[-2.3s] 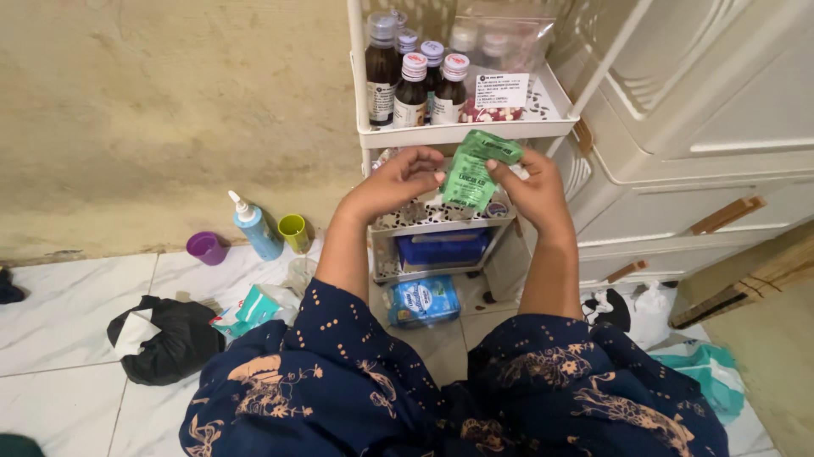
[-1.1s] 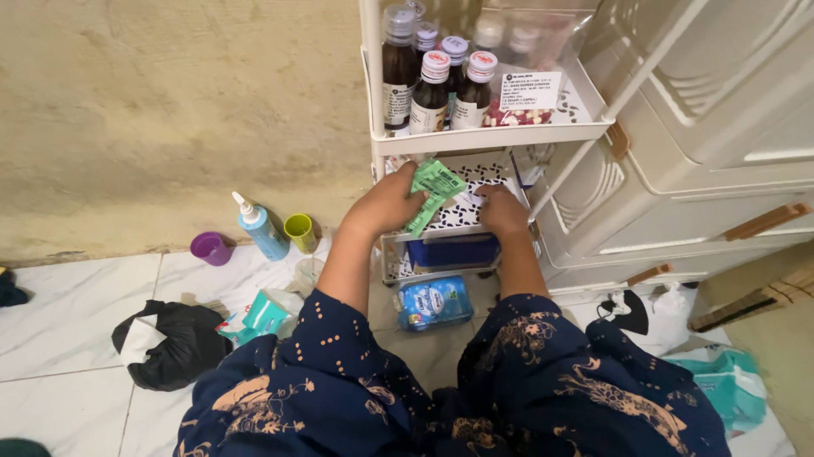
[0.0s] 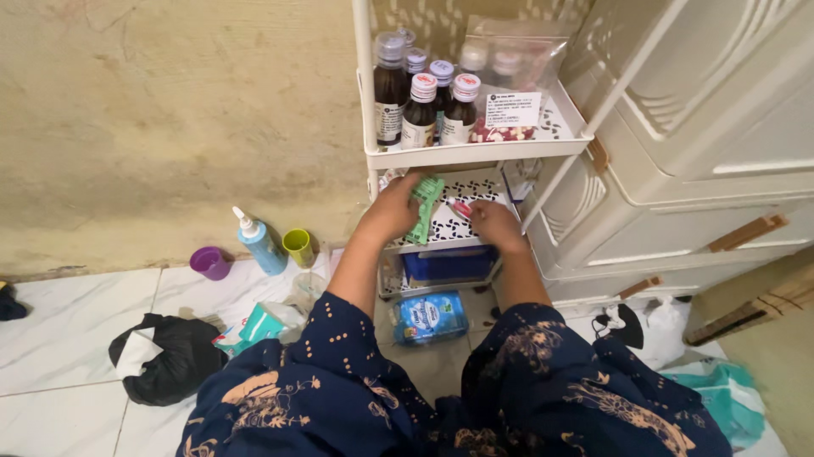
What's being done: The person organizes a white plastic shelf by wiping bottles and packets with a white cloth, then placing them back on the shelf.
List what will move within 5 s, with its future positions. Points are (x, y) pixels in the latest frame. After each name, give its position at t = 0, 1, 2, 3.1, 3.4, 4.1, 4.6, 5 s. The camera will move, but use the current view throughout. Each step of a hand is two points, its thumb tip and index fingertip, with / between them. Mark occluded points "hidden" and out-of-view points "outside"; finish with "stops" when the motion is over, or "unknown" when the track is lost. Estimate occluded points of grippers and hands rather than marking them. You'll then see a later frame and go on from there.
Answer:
green medicine strip: (425, 207) (477, 206) (484, 206) (469, 187) (481, 191) (429, 154) (418, 157) (423, 160)
crumpled white wipe: hidden (544, 182) (507, 176) (498, 182) (502, 172) (531, 120) (494, 117) (505, 108)
small red and white ointment tube: (460, 208) (489, 192) (494, 177) (481, 170) (497, 167) (529, 120) (483, 129) (484, 133)
left hand: (415, 200)/(419, 176) (484, 193)/(484, 201) (494, 189)/(494, 185) (472, 168)/(474, 167) (487, 184)/(491, 175) (444, 160)/(443, 147) (429, 161)/(423, 149) (432, 167)/(417, 162)
right hand: (469, 216)/(468, 211) (567, 177)/(567, 157) (517, 198)/(499, 166) (499, 192)/(498, 173) (506, 181)/(499, 165) (543, 133)/(536, 111) (507, 120)/(497, 109) (508, 109)/(504, 95)

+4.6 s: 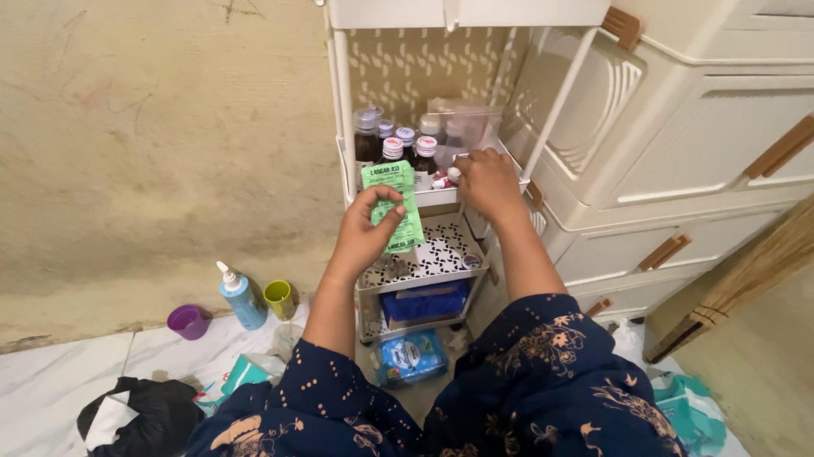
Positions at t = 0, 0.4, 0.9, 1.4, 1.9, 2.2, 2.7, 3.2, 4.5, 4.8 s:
green medicine strip: (394, 206) (397, 208) (431, 206) (476, 207) (512, 147) (500, 150) (493, 160) (499, 152) stops
crumpled white wipe: (454, 173) (462, 166) (491, 200) (510, 217) (528, 182) (523, 181) (524, 194) (458, 234) (489, 238) (537, 199)
large white and silver blister strip: hidden hidden hidden hidden hidden hidden hidden (363, 242) (453, 243) (497, 182)
left hand: (403, 209)/(398, 200) (406, 214)/(393, 211) (438, 214)/(425, 209) (473, 221)/(465, 212) (458, 256)/(459, 248) (437, 258)/(435, 250) (387, 239)/(365, 233) (383, 268)/(366, 251) (444, 245)/(451, 239) (445, 241)/(451, 231)
right hand: (465, 175)/(456, 166) (464, 166)/(460, 156) (499, 198)/(476, 193) (485, 221)/(487, 224) (521, 165)/(528, 165) (510, 165)/(515, 171) (510, 171)/(516, 179) (435, 227)/(446, 232) (470, 240)/(466, 243) (520, 183)/(519, 188)

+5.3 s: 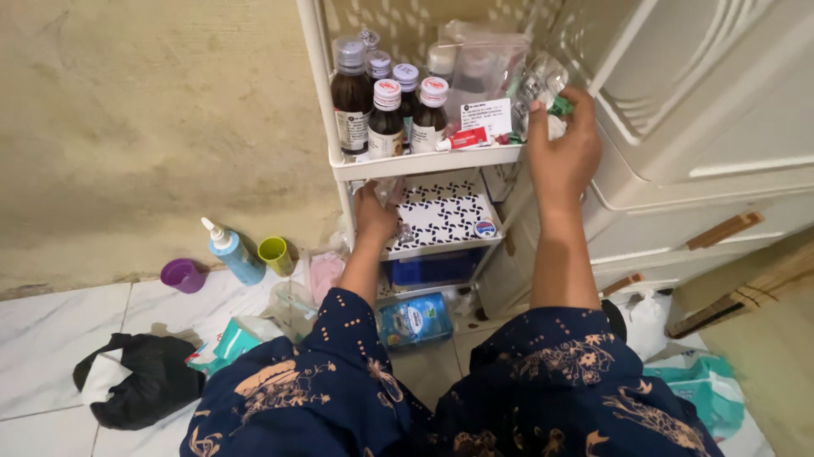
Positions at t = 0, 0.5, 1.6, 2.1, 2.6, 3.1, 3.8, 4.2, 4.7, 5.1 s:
crumpled white wipe: (556, 127) (579, 134) (578, 106) (550, 142) (562, 153) (537, 184) (543, 137) (524, 120) (552, 97) (514, 162)
silver foil pill strip with red print: hidden hidden (538, 105) (549, 87) (554, 105) (544, 89) stops
pink packet of cotton buds: (393, 192) (393, 192) (391, 184) (389, 190) (424, 206) (486, 195) (511, 110) (496, 104) stops
left hand: (391, 197)/(372, 182) (383, 200)/(378, 188) (398, 185)/(391, 176) (392, 192)/(390, 177) (417, 214)/(410, 197) (477, 204)/(472, 187) (474, 192)/(464, 159) (451, 199)/(443, 176) (460, 188)/(450, 145) (454, 177)/(448, 143)
right hand: (537, 104)/(563, 91) (559, 106)/(602, 91) (579, 117)/(589, 89) (523, 121)/(537, 100) (534, 138)/(542, 123) (526, 150)/(518, 134) (539, 97)/(536, 86) (515, 88)/(517, 69) (526, 98)/(544, 78) (486, 154)/(492, 125)

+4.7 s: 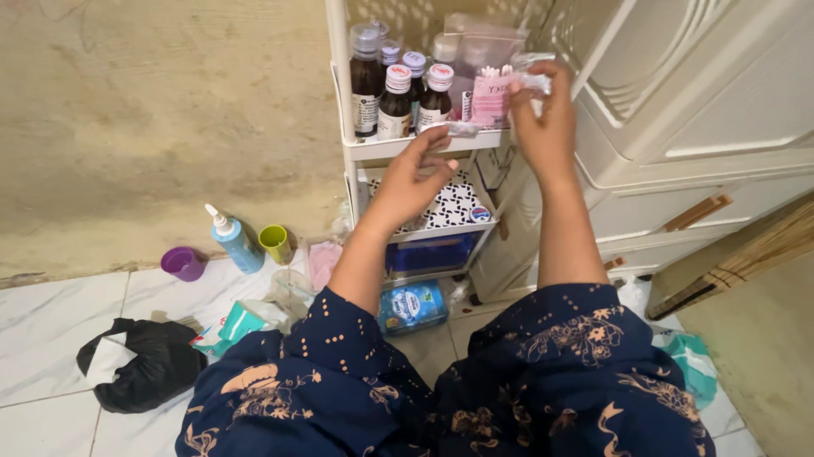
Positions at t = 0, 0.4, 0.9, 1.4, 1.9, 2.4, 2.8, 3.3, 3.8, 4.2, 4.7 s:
crumpled white wipe: (537, 86) (503, 145) (489, 151) (441, 195) (448, 191) (456, 186) (479, 175) (515, 165) (534, 139) (541, 132) (542, 155)
small red and white ointment tube: (460, 129) (455, 119) (438, 115) hidden hidden hidden hidden hidden hidden hidden hidden
small silver blister pack: (407, 219) (407, 219) (407, 219) (407, 219) (408, 221) (431, 191) (452, 181) (476, 170) (510, 116) (513, 125) (513, 125)
small blister pack of red pills: hidden hidden hidden hidden hidden hidden hidden hidden hidden (403, 198) (470, 194)
left hand: (455, 168)/(446, 130) (450, 157)/(444, 126) (442, 138)/(445, 129) (388, 199)/(390, 187) (388, 222)/(389, 203) (397, 222)/(399, 207) (415, 225)/(409, 213) (410, 224)/(407, 220) (401, 221)/(398, 212) (416, 207)/(404, 199) (461, 195)/(463, 179)
right hand: (514, 86)/(529, 69) (479, 137)/(484, 111) (466, 144)/(473, 108) (429, 205)/(437, 198) (413, 226)/(403, 213) (436, 199)/(437, 198) (457, 193)/(456, 183) (490, 174)/(486, 169) (519, 127)/(514, 112) (523, 118)/(532, 88) (553, 112)/(564, 98)

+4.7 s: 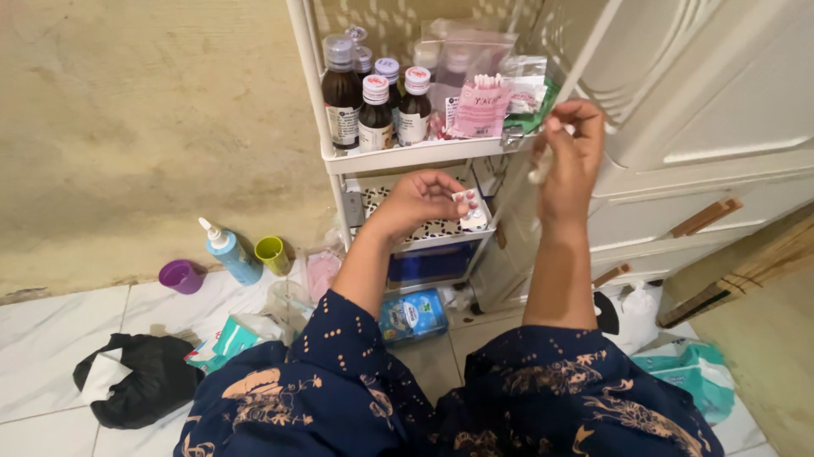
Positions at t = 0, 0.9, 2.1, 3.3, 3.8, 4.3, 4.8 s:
crumpled white wipe: (541, 166) (499, 146) hidden (492, 149) (422, 189) (411, 197) (406, 194)
small blister pack of red pills: (468, 207) (403, 135) hidden hidden hidden hidden hidden
small white remote with black back: (354, 207) hidden (356, 202) (466, 191) (429, 160) (412, 157) (415, 155)
left hand: (459, 208)/(461, 192) (399, 142)/(392, 133) (376, 223)/(363, 216) (441, 163)/(471, 142) (351, 141)/(422, 120) (322, 147)/(401, 114) (330, 142)/(405, 120)
right hand: (551, 122)/(562, 108) (478, 147)/(489, 134) (468, 229)/(469, 225) (504, 172)/(503, 142) (443, 220)/(420, 197) (431, 227)/(404, 208) (424, 230)/(400, 204)

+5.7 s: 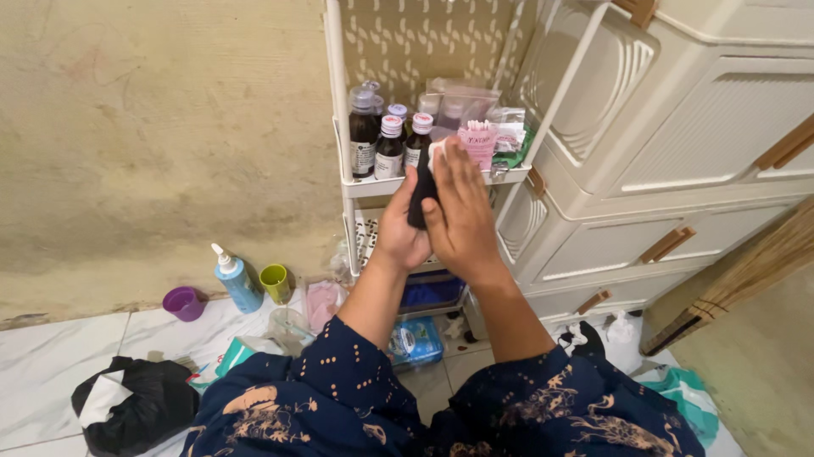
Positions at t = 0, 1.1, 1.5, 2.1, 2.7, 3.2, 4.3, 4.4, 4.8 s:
crumpled white wipe: (438, 151) (423, 167) (424, 216) (444, 233) (460, 247) (467, 240) (441, 199) (436, 191) (441, 199)
small white remote with black back: (422, 190) (416, 173) (393, 183) (390, 171) (376, 176) stops
small round jar with blue label: hidden hidden hidden (455, 246) hidden hidden (454, 200) (434, 197) (441, 207)
left hand: (409, 167)/(449, 149) (418, 179)/(416, 148) (394, 172)/(378, 145) (368, 174)/(369, 163) (441, 239)/(439, 230) (440, 247)/(436, 234) (431, 174)/(461, 185) (412, 167)/(441, 181) (423, 179)/(442, 188)
right hand: (427, 201)/(441, 151) (431, 205)/(422, 167) (416, 225)/(408, 201) (405, 174)/(409, 156) (459, 250)/(453, 247) (455, 265)/(461, 261) (476, 212)/(467, 189) (453, 222)/(441, 192) (449, 221)/(468, 177)

